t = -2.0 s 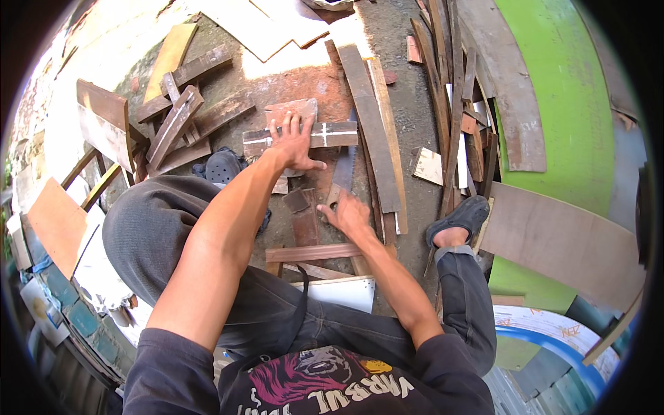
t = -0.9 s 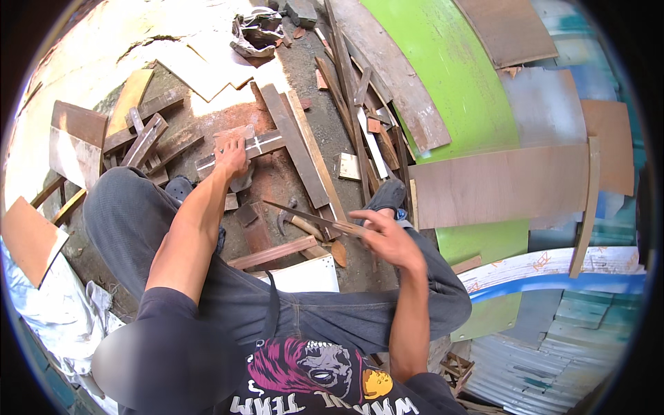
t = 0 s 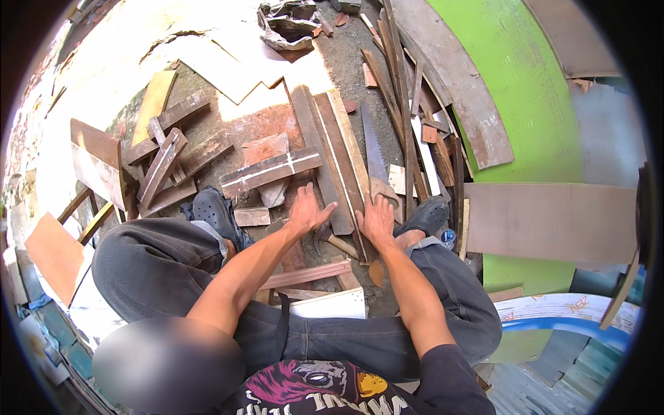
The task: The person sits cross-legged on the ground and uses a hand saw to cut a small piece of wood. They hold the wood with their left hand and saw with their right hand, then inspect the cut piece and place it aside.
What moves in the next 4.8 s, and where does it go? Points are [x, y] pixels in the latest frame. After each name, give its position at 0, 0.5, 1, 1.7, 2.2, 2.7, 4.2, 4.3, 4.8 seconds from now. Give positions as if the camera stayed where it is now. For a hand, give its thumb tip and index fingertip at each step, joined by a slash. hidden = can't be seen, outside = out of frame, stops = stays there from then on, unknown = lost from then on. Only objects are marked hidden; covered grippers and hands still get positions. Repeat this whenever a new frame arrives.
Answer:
hand saw with wooden handle: [376, 161] [399, 153] [406, 161] [401, 157] [401, 157] [407, 171] [386, 194] [388, 202] [339, 311]
short wood piece with white cross marks: [271, 171] [271, 171] [271, 171] [271, 171] [271, 171] [271, 171] [280, 173] [283, 172] [285, 170]
long wide grey-brown plank: [322, 159] [312, 157] [322, 162] [346, 154] [325, 157] [329, 151] stops
long brown plank with white stripe: [337, 166] [338, 161] [338, 157] [320, 128] [337, 154] [318, 142] stops
left hand: [336, 205]/[310, 185] [340, 184]/[309, 182] [345, 177]/[314, 173] [371, 182]/[343, 174] [348, 182]/[320, 175] [350, 181]/[320, 173] [297, 183]/[284, 152] [296, 184]/[287, 153] [299, 179]/[292, 146]
right hand: [357, 214]/[369, 192] [352, 224]/[371, 192] [360, 210]/[371, 187] [354, 195]/[364, 179] [338, 204]/[355, 187] [371, 209]/[376, 196] [349, 225]/[361, 210] [364, 219]/[372, 208] [387, 252]/[397, 239]

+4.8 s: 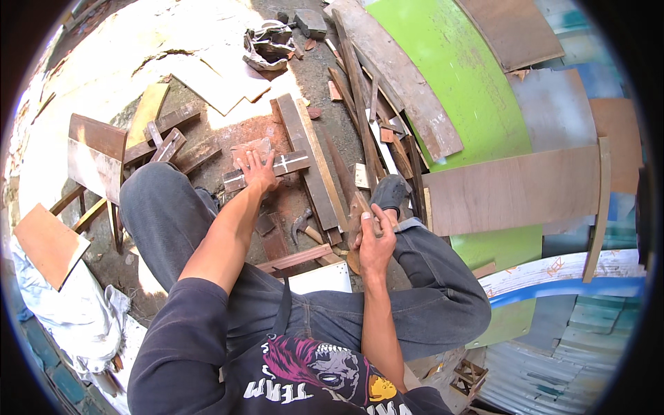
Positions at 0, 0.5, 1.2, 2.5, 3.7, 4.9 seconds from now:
hand saw with wooden handle: [347, 182] [281, 138] [313, 139] [336, 130] [308, 117] [355, 120]
left hand: [278, 179]/[271, 151] [285, 180]/[271, 153] [282, 176]/[268, 155] [284, 163]/[273, 161] [288, 168]/[277, 166] [279, 160]/[271, 162]
right hand: [364, 214]/[369, 208] [322, 205]/[328, 197] [324, 202]/[330, 194] [319, 221]/[325, 210] [350, 217]/[347, 210] [316, 227]/[317, 218]

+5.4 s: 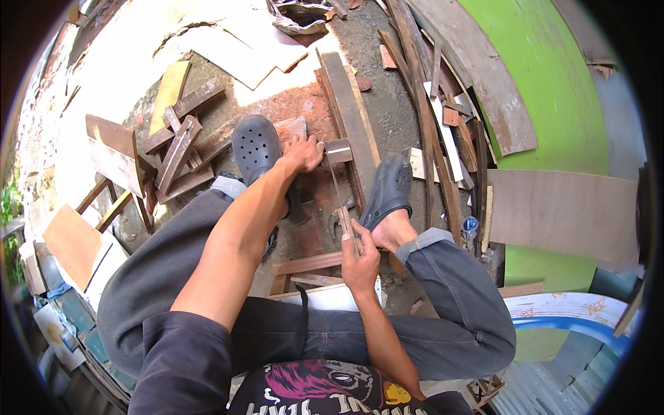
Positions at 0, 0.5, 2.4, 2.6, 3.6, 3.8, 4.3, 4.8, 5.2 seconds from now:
hand saw with wooden handle: [337, 192] [348, 190] [349, 206] [339, 177] [346, 199] [333, 157] [334, 166] [339, 183] [332, 157]
right hand: [347, 237]/[352, 223] [358, 237]/[362, 224] [367, 247]/[370, 237] [359, 230]/[362, 221] [361, 246]/[364, 234] [350, 206]/[353, 197] [347, 207]/[351, 198] [354, 230]/[356, 220] [347, 198]/[350, 189]

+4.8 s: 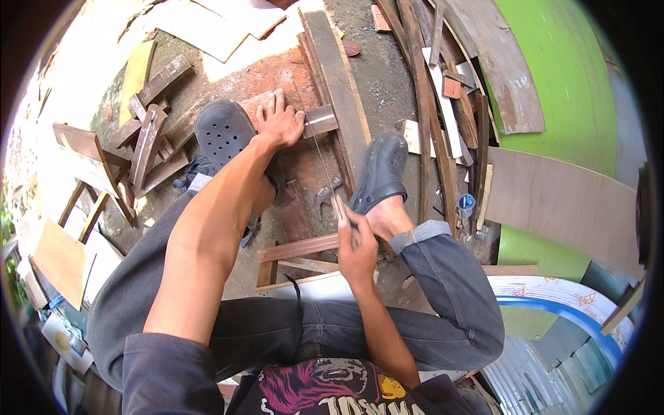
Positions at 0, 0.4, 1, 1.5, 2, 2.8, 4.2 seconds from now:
hand saw with wooden handle: [324, 166] [316, 135] [316, 130] [323, 173] [332, 144] [319, 148] [332, 184]
left hand: [301, 113]/[288, 112] [301, 147]/[292, 104] [290, 135]/[292, 114] stops
right hand: [341, 220]/[344, 208] [334, 182]/[338, 170] [339, 180]/[341, 169] [343, 233]/[347, 211] [351, 208]/[354, 188] [332, 193]/[335, 174] [350, 236]/[353, 215]

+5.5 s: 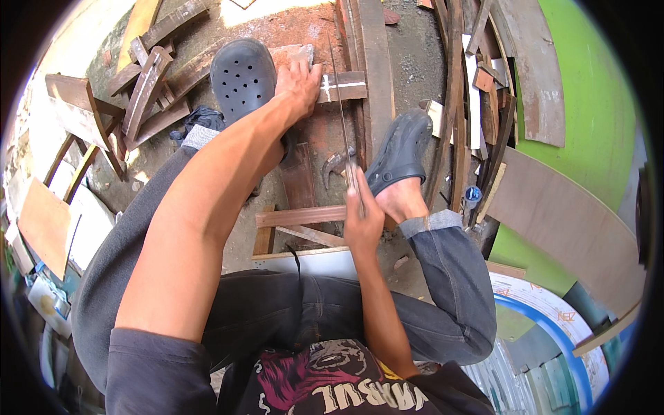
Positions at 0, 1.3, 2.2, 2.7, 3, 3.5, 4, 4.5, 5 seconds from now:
hand saw with wooden handle: [343, 127] [347, 101] [349, 127] [350, 118] [349, 151] [348, 101] [346, 101] [348, 145] [354, 165]
right hand: [352, 190]/[360, 170] [353, 151]/[360, 133] [357, 183]/[365, 162] [353, 176]/[361, 156] [357, 212]/[363, 191] [356, 153]/[364, 133] [347, 151]/[357, 131] [354, 207]/[367, 183] [362, 229]/[371, 203]

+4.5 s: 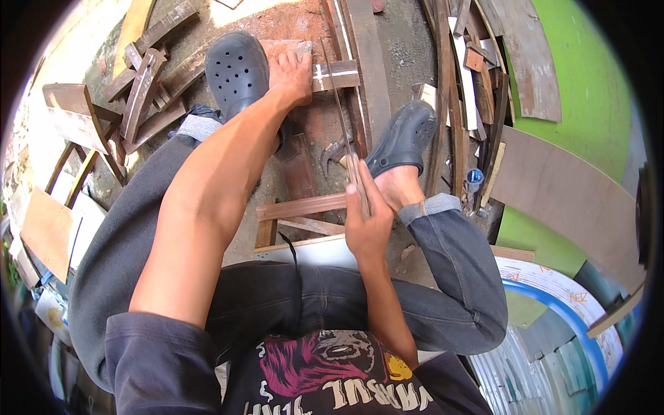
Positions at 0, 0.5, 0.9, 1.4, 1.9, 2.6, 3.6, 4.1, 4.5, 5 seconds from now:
hand saw with wooden handle: [342, 127] [349, 146] [346, 144] [344, 127] [343, 86] [341, 93] [343, 104] [347, 128] [337, 79] [328, 68]
short wood piece with white cross marks: [300, 79] [299, 80] [299, 80] [299, 78] [307, 76] [304, 78] [302, 76] [298, 81] [299, 69] [289, 51]
left hand: [301, 84]/[303, 60] [297, 87]/[299, 60] [298, 87]/[299, 62] [299, 85]/[300, 60] [306, 83]/[307, 57] [304, 83]/[306, 60] [300, 85]/[300, 58] [297, 88]/[298, 63] [301, 81]/[300, 52] [293, 54]/[292, 35]
right hand: [353, 188]/[365, 163] [362, 209]/[370, 183] [357, 206]/[365, 181] [353, 183]/[362, 161] [352, 137]/[359, 119] [351, 146]/[358, 126] [348, 152]/[357, 131] [354, 180]/[363, 157] [343, 125]/[351, 103] [328, 102]/[338, 77]

